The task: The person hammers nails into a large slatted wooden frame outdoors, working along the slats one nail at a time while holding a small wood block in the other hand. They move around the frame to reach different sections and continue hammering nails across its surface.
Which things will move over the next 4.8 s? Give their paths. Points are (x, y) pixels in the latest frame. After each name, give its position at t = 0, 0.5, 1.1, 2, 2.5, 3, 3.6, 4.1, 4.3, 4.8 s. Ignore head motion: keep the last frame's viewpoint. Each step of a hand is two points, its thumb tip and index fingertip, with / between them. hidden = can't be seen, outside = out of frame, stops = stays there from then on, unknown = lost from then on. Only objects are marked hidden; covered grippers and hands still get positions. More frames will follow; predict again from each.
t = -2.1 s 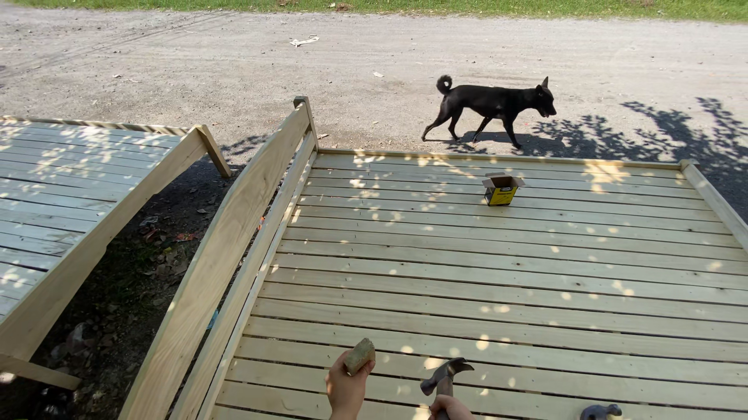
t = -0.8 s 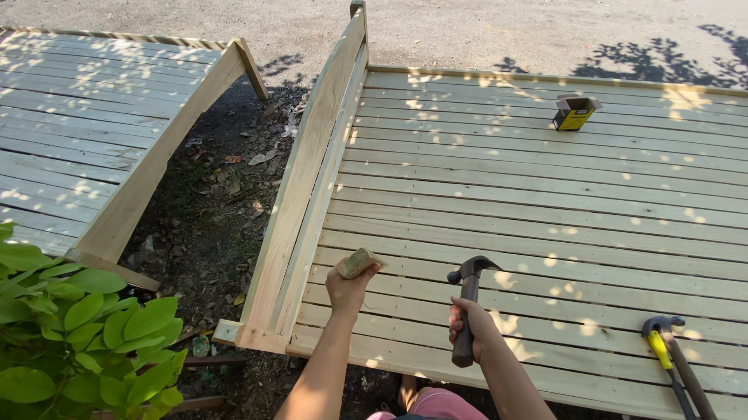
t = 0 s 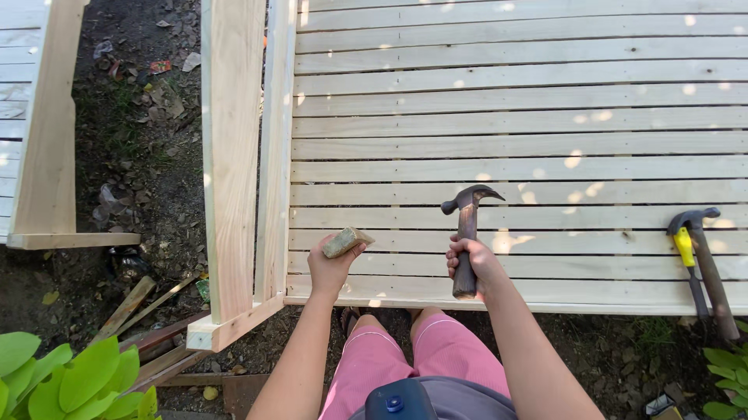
tapered wood block: (345, 241) (351, 275) (347, 279) (358, 281) (354, 283) (348, 280) (347, 281) (343, 278) (348, 277) (349, 278)
claw hammer with brown wooden handle: (466, 233) (429, 283) (423, 317) (364, 317) (359, 322) (412, 318) (407, 293) (382, 312) (421, 297) (418, 304)
left hand: (366, 242)/(353, 236) (370, 281)/(362, 265) (364, 282)/(359, 265) (360, 282)/(359, 269) (358, 280)/(359, 269) (362, 283)/(355, 269) stops
right hand: (449, 239)/(447, 233) (416, 303)/(416, 286) (407, 350)/(410, 326) (367, 349)/(373, 334) (362, 350)/(368, 337) (401, 346)/(404, 339) (401, 315)/(405, 308) (379, 344)/(381, 334) (410, 323)/(414, 322) (406, 307)/(410, 300)

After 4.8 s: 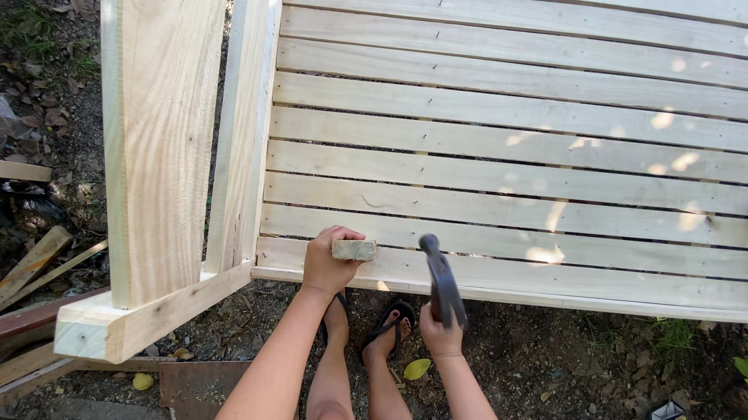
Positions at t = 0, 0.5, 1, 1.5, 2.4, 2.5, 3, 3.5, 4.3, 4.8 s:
tapered wood block: (355, 250) (358, 251) (356, 250) (360, 182) (356, 180) (353, 178) (350, 194) (360, 193) stops
claw hammer with brown wooden handle: (442, 292) (428, 266) (428, 269) (456, 300) (403, 278) (382, 269) (355, 253) (370, 255) (444, 250) (480, 252)
left hand: (367, 253)/(359, 240) (369, 255)/(361, 241) (367, 256)/(361, 241) (380, 195)/(366, 181) (372, 185)/(363, 172) (370, 191)/(356, 181) (366, 199)/(358, 187) (363, 197)/(358, 186) (370, 192)/(365, 182) (372, 191)/(368, 180)
right hand: (427, 294)/(431, 285) (421, 291)/(427, 283) (420, 292)/(427, 280) (432, 321)/(436, 323) (406, 306)/(415, 299) (393, 302)/(402, 291) (370, 293)/(381, 283) (376, 280)/(384, 273) (424, 275)/(428, 277) (443, 260)/(445, 262)

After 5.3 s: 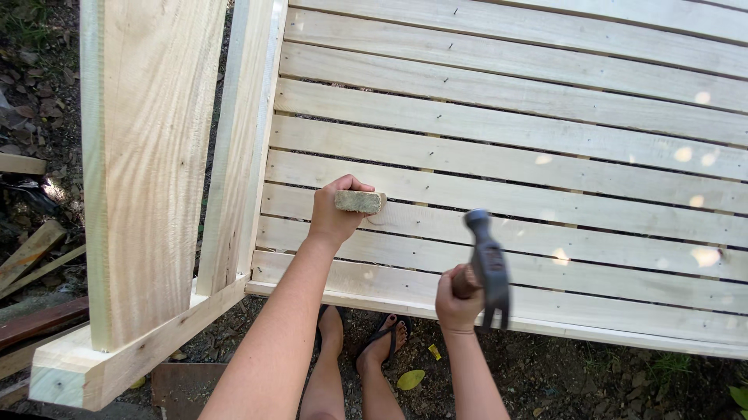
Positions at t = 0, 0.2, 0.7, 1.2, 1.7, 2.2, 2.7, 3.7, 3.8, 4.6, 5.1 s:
tapered wood block: (360, 202) (360, 200) (358, 200) (360, 197) (340, 169) (338, 149) (347, 185) (348, 174) (348, 174) (336, 165) (344, 154)
claw hammer with brown wooden handle: (482, 272) (439, 245) (444, 255) (471, 279) (465, 285) (462, 289) (462, 280) (434, 244) (443, 233) (435, 311) (439, 279)
left hand: (374, 205)/(367, 196) (376, 205)/(368, 194) (372, 205)/(367, 193) (376, 204)/(371, 193) (360, 182)/(348, 173) (359, 167)/(346, 150) (352, 185)/(351, 176) (360, 176)/(355, 166) (360, 175)/(354, 164) (352, 169)/(344, 158) (363, 154)/(354, 143)
right hand: (447, 274)/(453, 261) (435, 277)/(438, 274) (431, 279)/(432, 278) (447, 298)/(452, 299) (443, 305)/(447, 306) (444, 309)/(446, 311) (444, 302)/(447, 305) (431, 265)/(433, 257) (433, 261)/(436, 259) (438, 302)/(443, 297) (442, 298)/(443, 288)

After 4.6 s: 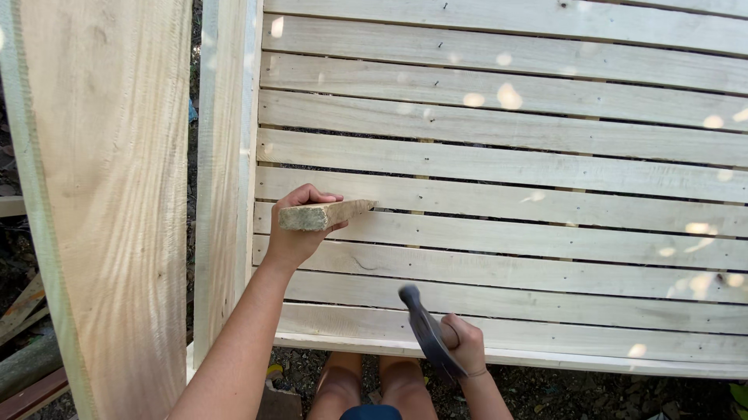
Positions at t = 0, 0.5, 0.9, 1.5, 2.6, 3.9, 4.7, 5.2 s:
tapered wood block: (325, 213) (332, 203) (356, 177) (344, 190) (359, 180) (362, 178) (354, 148) (350, 149)
claw hammer with brown wooden handle: (435, 335) (438, 300) (450, 275) (369, 267) (452, 242) (437, 233) (440, 230) (363, 204)
left hand: (341, 216)/(332, 207) (352, 201)/(341, 192) (373, 185)/(360, 176) (349, 189)/(348, 182) (370, 178)/(367, 168) (367, 176)/(366, 167) (362, 144)/(364, 134) (351, 154)/(361, 141)
right hand: (437, 326)/(442, 321) (442, 321)/(443, 309) (445, 303)/(450, 301) (392, 289)/(398, 279) (433, 273)/(437, 279) (435, 255)/(439, 254) (436, 262)/(439, 262) (379, 239)/(384, 232)

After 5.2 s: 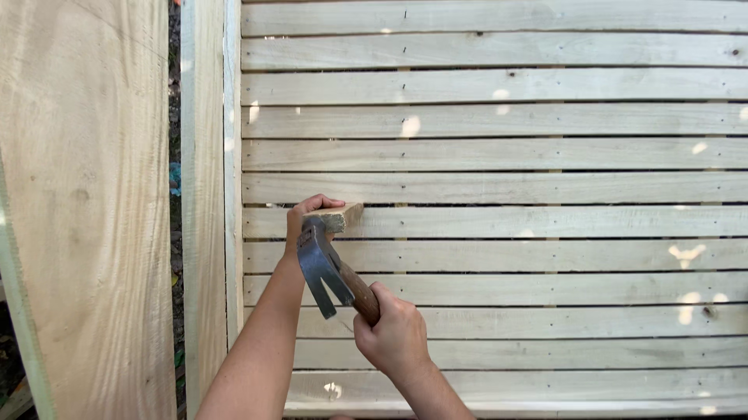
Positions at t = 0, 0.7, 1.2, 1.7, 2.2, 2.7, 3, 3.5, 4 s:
tapered wood block: (334, 218) (333, 212) (328, 209) (335, 206) (334, 204) (330, 204) (330, 206) (326, 208) (325, 171)
claw hammer with brown wooden handle: (346, 280) (341, 280) (396, 256) (425, 247) (426, 204) (427, 241) (426, 249) (441, 265) (432, 272)
left hand: (335, 223)/(343, 210) (341, 209)/(341, 200) (345, 208)/(342, 198) (344, 205)/(344, 197) (345, 203)/(342, 194) (340, 200)/(340, 194) (338, 201)/(339, 195) (341, 207)/(337, 198) (341, 174)/(336, 171)
right hand: (364, 314)/(368, 306) (366, 311)/(370, 299) (396, 289)/(402, 288) (427, 272)/(431, 268) (423, 234)/(427, 229) (424, 269)/(429, 273) (429, 275)/(432, 274) (430, 291)/(435, 293) (424, 297)/(428, 299)

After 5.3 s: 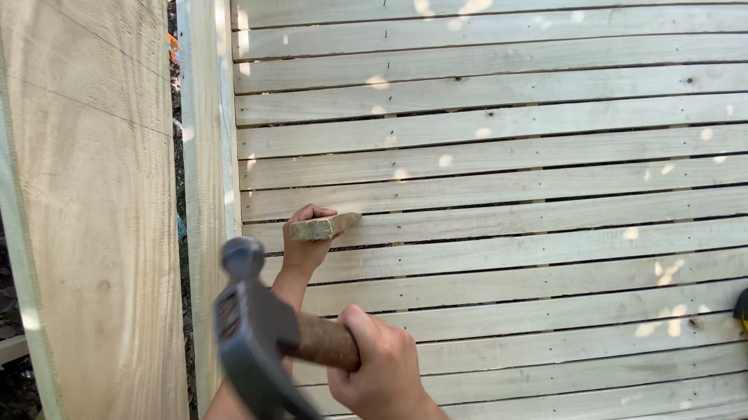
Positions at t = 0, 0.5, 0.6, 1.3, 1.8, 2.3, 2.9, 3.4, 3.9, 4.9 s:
tapered wood block: (324, 226) (326, 226) (325, 223) (323, 224) (320, 225) (323, 238) (324, 230) (327, 230) (329, 229) (321, 202)
claw hammer with brown wooden handle: (302, 336) (326, 291) (324, 287) (381, 314) (424, 305) (437, 301) (418, 262) (410, 255) (421, 242) (437, 272)
left hand: (342, 227)/(333, 218) (344, 224)/(334, 214) (341, 223)/(335, 214) (338, 223)/(332, 216) (343, 225)/(329, 217) (336, 233)/(328, 229) (333, 223)/(328, 222) (339, 227)/(331, 224) (339, 221)/(332, 217) (342, 214)/(325, 205)
right hand: (342, 347)/(344, 329) (351, 327)/(359, 313) (355, 326)/(360, 310) (386, 343)/(385, 328) (418, 331)/(419, 330) (429, 328)/(431, 331) (413, 286)/(416, 280) (409, 278)/(411, 267) (418, 272)/(422, 269) (426, 297)/(429, 296)

